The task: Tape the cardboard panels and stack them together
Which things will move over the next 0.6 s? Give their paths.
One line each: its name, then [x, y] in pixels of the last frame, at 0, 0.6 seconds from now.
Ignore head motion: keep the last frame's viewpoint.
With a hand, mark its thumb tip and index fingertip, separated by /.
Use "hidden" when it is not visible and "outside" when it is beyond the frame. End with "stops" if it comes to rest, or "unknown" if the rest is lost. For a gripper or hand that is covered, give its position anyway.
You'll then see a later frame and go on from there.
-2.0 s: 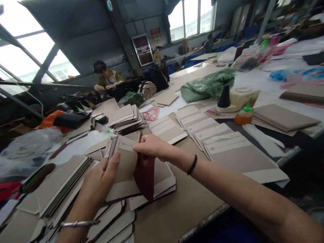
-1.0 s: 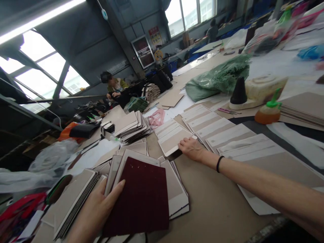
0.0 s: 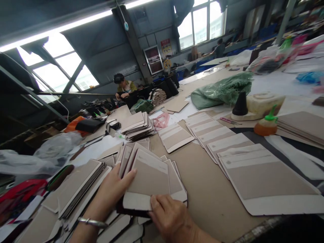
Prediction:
beige cardboard panel: [148, 182] [146, 167]
right hand: [152, 211]/[150, 202] [175, 147]/[173, 146]

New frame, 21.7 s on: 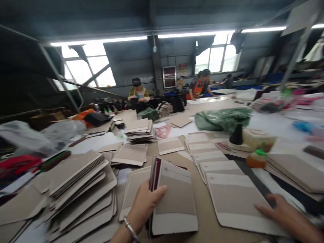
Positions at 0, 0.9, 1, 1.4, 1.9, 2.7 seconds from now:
stack of beige and maroon panels: [170, 197] [183, 187] [182, 185] [183, 186] [181, 188] [183, 184]
beige cardboard panel: hidden [235, 183] [235, 183] [235, 183] [239, 178] [189, 182]
left hand: [168, 185]/[165, 183] [180, 173]/[174, 173] [178, 172]/[173, 173] [180, 172]/[175, 174] [180, 174]/[174, 175] [179, 171]/[174, 175]
right hand: [262, 204]/[269, 201] [198, 186]/[198, 181] [213, 194]/[215, 177] [216, 196]/[213, 179] [225, 187]/[216, 176] [169, 196]/[171, 180]

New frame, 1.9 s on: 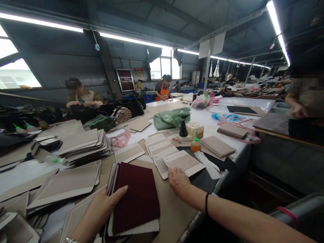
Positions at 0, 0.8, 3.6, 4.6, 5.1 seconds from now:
stack of beige and maroon panels: [133, 198] [134, 192] [136, 181] [135, 194] [135, 190]
beige cardboard panel: [183, 164] [140, 188] hidden hidden hidden
beige cardboard panel: hidden hidden [160, 149] [144, 190] [140, 189]
left hand: [129, 184]/[126, 187] [128, 182]/[125, 187] [127, 178]/[125, 181] [121, 180]/[122, 182] [126, 181]/[122, 185]
right hand: [175, 176]/[169, 169] [118, 216]/[121, 194] [169, 145]/[170, 145] [158, 186]/[159, 191] [156, 190]/[157, 193]

